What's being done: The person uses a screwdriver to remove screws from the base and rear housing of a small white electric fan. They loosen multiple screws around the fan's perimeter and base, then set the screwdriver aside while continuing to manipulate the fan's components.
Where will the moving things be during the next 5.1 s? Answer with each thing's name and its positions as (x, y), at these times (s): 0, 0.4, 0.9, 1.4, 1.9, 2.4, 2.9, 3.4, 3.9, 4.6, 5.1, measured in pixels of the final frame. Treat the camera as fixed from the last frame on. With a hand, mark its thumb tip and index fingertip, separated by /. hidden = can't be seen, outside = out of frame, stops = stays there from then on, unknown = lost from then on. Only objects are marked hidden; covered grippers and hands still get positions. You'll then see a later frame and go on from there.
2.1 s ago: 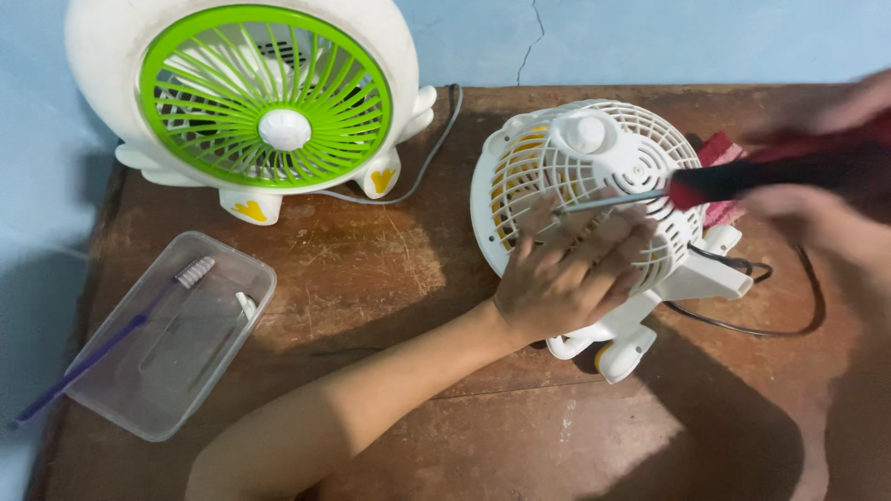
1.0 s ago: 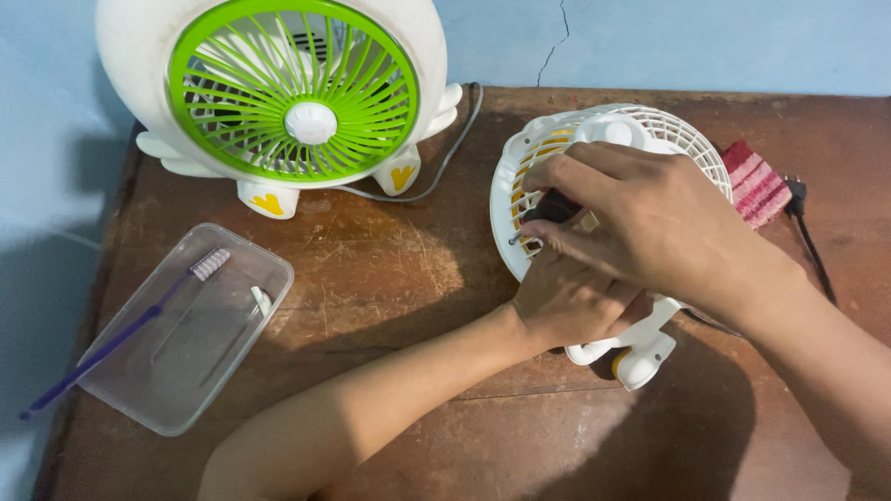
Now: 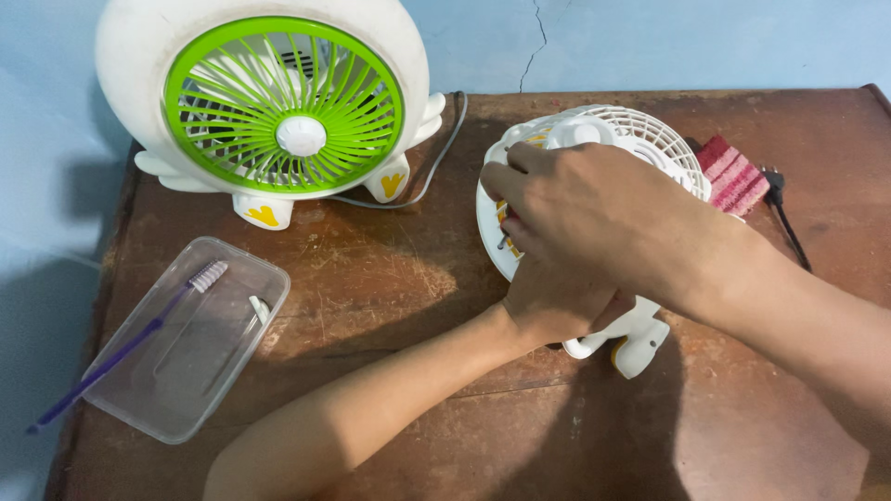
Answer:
small white and yellow electric fan: (596, 216) (599, 216) (607, 227) (623, 224) (605, 217) (602, 192) (666, 192) (708, 199) (693, 197) (657, 189) (666, 192)
screwdriver with red and black handle: (521, 218) (547, 199) (715, 74) (759, 97) (694, 113) (780, 115) (844, 234) outside outside (808, 76) (810, 69)
left hand: (634, 295)/(627, 261) (639, 286)/(645, 241) (641, 285)/(655, 243) (598, 176)/(570, 120) (615, 177)/(544, 121) (643, 173)/(620, 83) (713, 284)/(771, 207) (722, 302)/(815, 193) (720, 291)/(803, 185) (713, 243)/(762, 114) (726, 244)/(770, 128)
right hand: (501, 216)/(511, 181) (537, 198)/(551, 156) (732, 66)/(783, 28) (801, 92)/(831, 72) (704, 130)/(707, 115) (756, 152)/(789, 124) (810, 260)/(866, 245) outside (888, 177)/outside (814, 148)/outside (834, 135)/outside

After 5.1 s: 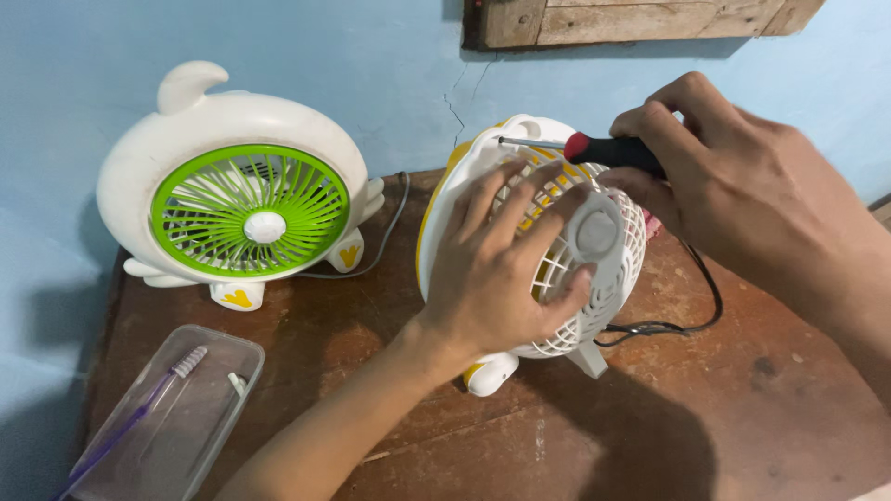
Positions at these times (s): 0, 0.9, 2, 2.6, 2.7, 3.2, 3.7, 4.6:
small white and yellow electric fan: (530, 241) (531, 245) (540, 246) (544, 246) (543, 246) (548, 247) stops
screwdriver with red and black handle: (593, 149) (601, 154) (602, 143) (607, 150) (604, 150) (615, 156) (618, 159) (622, 160)
left hand: (582, 270)/(578, 189) (595, 286)/(584, 205) (589, 283)/(588, 198) (594, 282)/(587, 204) (596, 282)/(589, 204) (606, 291)/(593, 226) (608, 292)/(597, 222) (608, 289)/(603, 217)
right hand: (621, 187)/(647, 132) (630, 191)/(647, 129) (638, 181)/(655, 121) (646, 186)/(683, 136) (654, 176)/(700, 156) (689, 187)/(715, 167) (659, 200)/(705, 147) (648, 192)/(692, 142)

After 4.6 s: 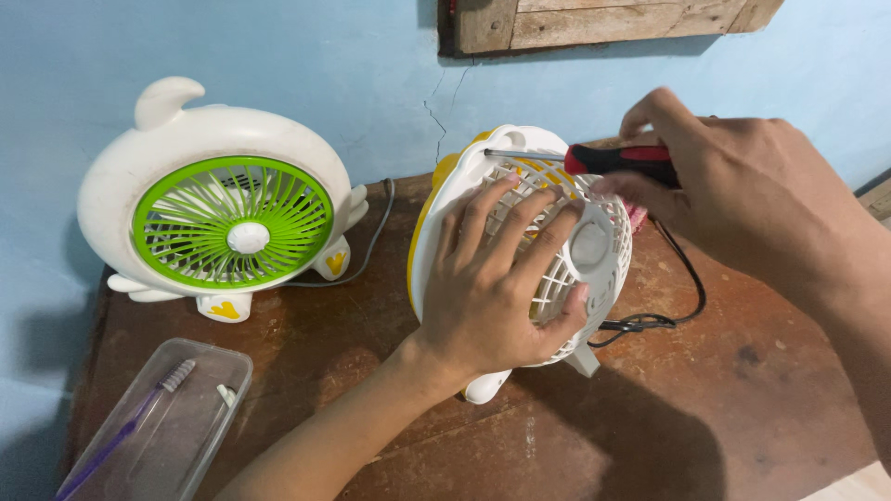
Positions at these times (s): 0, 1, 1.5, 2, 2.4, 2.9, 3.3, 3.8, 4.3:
small white and yellow electric fan: (519, 249) (518, 248) (519, 249) (520, 251) (520, 246) (517, 239) (524, 252) (509, 223) (500, 219)
screwdriver with red and black handle: (588, 160) (585, 163) (582, 173) (587, 176) (596, 172) (685, 121) (634, 152) (648, 146) (631, 149)
left hand: (577, 287)/(570, 216) (574, 286)/(562, 220) (576, 287)/(563, 220) (577, 291)/(575, 215) (568, 285)/(569, 212) (528, 259)/(531, 188) (538, 285)/(554, 212) (523, 238)/(538, 192) (611, 192)/(582, 133)
right hand: (613, 191)/(653, 140) (603, 189)/(630, 134) (609, 214)/(622, 155) (604, 205)/(629, 158) (633, 174)/(624, 163) (707, 145)/(692, 148) (615, 179)/(608, 198) (617, 165)/(613, 179) (603, 173)/(604, 172)

